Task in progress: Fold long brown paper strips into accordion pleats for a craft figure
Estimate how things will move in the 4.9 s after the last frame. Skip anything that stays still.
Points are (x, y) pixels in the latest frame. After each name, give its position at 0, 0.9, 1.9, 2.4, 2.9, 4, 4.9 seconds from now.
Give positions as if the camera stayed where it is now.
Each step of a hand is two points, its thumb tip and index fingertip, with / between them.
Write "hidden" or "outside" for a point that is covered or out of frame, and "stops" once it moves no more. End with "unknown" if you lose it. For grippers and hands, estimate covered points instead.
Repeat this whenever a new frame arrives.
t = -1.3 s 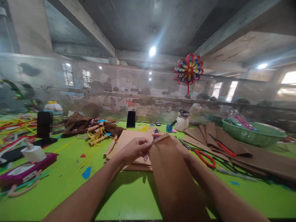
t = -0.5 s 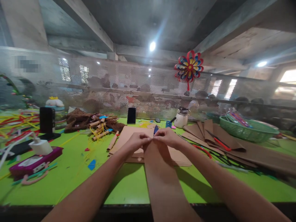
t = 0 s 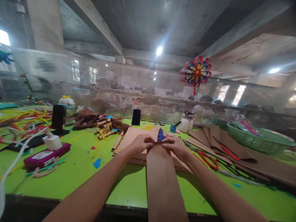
left hand: (154, 147)/(155, 146) (156, 142)/(159, 143) (160, 144)/(158, 150) (161, 145)/(156, 149) (160, 145)/(157, 148) (160, 145)/(157, 149) (158, 143)/(151, 149)
right hand: (163, 147)/(162, 145) (166, 144)/(164, 142) (162, 145)/(164, 148) (163, 143)/(163, 148) (161, 144)/(162, 146) (162, 143)/(162, 146) (167, 140)/(163, 145)

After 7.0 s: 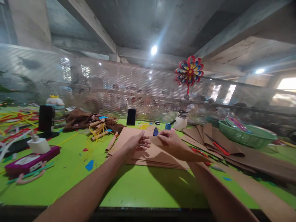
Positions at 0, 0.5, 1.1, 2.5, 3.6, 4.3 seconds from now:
long brown paper strip: (203, 162) (175, 187) (188, 185) (159, 185) (161, 184) (166, 184)
left hand: (146, 132)/(149, 139) (152, 146)/(150, 148) (150, 143)/(152, 142) (153, 147)/(151, 151) (154, 145)/(151, 152) (154, 148)/(150, 154)
right hand: (160, 137)/(159, 139) (156, 146)/(155, 144) (161, 144)/(160, 140) (157, 147)/(157, 149) (157, 144)/(156, 146) (159, 145)/(158, 146)

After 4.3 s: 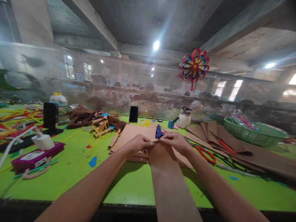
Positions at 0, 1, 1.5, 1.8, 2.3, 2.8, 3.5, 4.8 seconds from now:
long brown paper strip: (170, 182) (165, 184) (166, 188) (165, 190) (168, 189) (173, 187) (155, 187) (154, 191)
left hand: (156, 145)/(153, 151) (153, 146)/(152, 150) (152, 140)/(151, 144) (151, 141)/(149, 144) (151, 140)/(149, 145) (153, 138)/(153, 143) (149, 130)/(154, 136) (154, 145)/(153, 144)
right hand: (162, 142)/(161, 143) (160, 143)/(159, 146) (163, 138)/(164, 142) (163, 139)/(163, 142) (164, 136)/(165, 141) (167, 135)/(162, 132) (162, 139)/(161, 140) (159, 147)/(156, 143)

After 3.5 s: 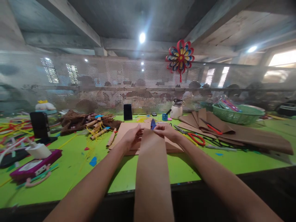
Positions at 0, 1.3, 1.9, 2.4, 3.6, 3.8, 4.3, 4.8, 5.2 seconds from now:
long brown paper strip: (153, 174) (153, 177) (153, 176) (154, 179) (162, 175) stops
left hand: (142, 125)/(148, 131) (148, 139)/(148, 138) (146, 139)/(149, 138) (150, 138)/(148, 145) (151, 136)/(149, 142) (151, 136)/(148, 142) (149, 138)/(148, 141) (152, 136)/(150, 142) (152, 136)/(150, 141)
right hand: (155, 132)/(155, 133) (153, 140)/(151, 136) (154, 139)/(152, 136) (153, 139)/(151, 137) (153, 136)/(152, 137) stops

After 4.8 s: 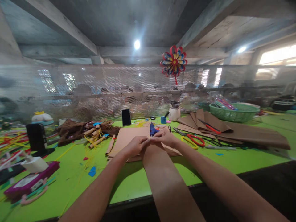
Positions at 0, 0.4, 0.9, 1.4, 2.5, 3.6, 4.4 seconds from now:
long brown paper strip: (166, 180) (164, 179) (170, 181) (171, 179) (166, 179) (168, 169) (192, 170)
left hand: (151, 141)/(149, 147) (151, 141)/(150, 146) (150, 141)/(147, 148) (150, 140)/(146, 147) (150, 140)/(149, 144) (147, 137)/(145, 144) (149, 138)/(149, 140)
right hand: (151, 140)/(152, 143) (152, 141)/(151, 142) (153, 138)/(154, 140) (156, 135)/(158, 138) (154, 137)/(157, 141) (158, 129)/(154, 128) (169, 128)/(164, 128)

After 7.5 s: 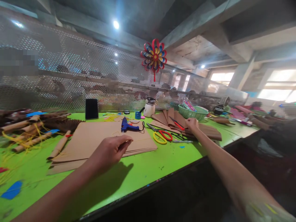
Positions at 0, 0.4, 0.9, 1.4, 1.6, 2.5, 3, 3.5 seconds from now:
left hand: (131, 144)/(133, 143) (133, 150)/(123, 158) (133, 157)/(127, 162) (132, 151)/(125, 159) (130, 146)/(122, 155) (132, 150)/(127, 157) (134, 155)/(130, 162) (134, 154)/(131, 160)
right hand: (186, 120)/(185, 122) (173, 122)/(172, 123) unknown

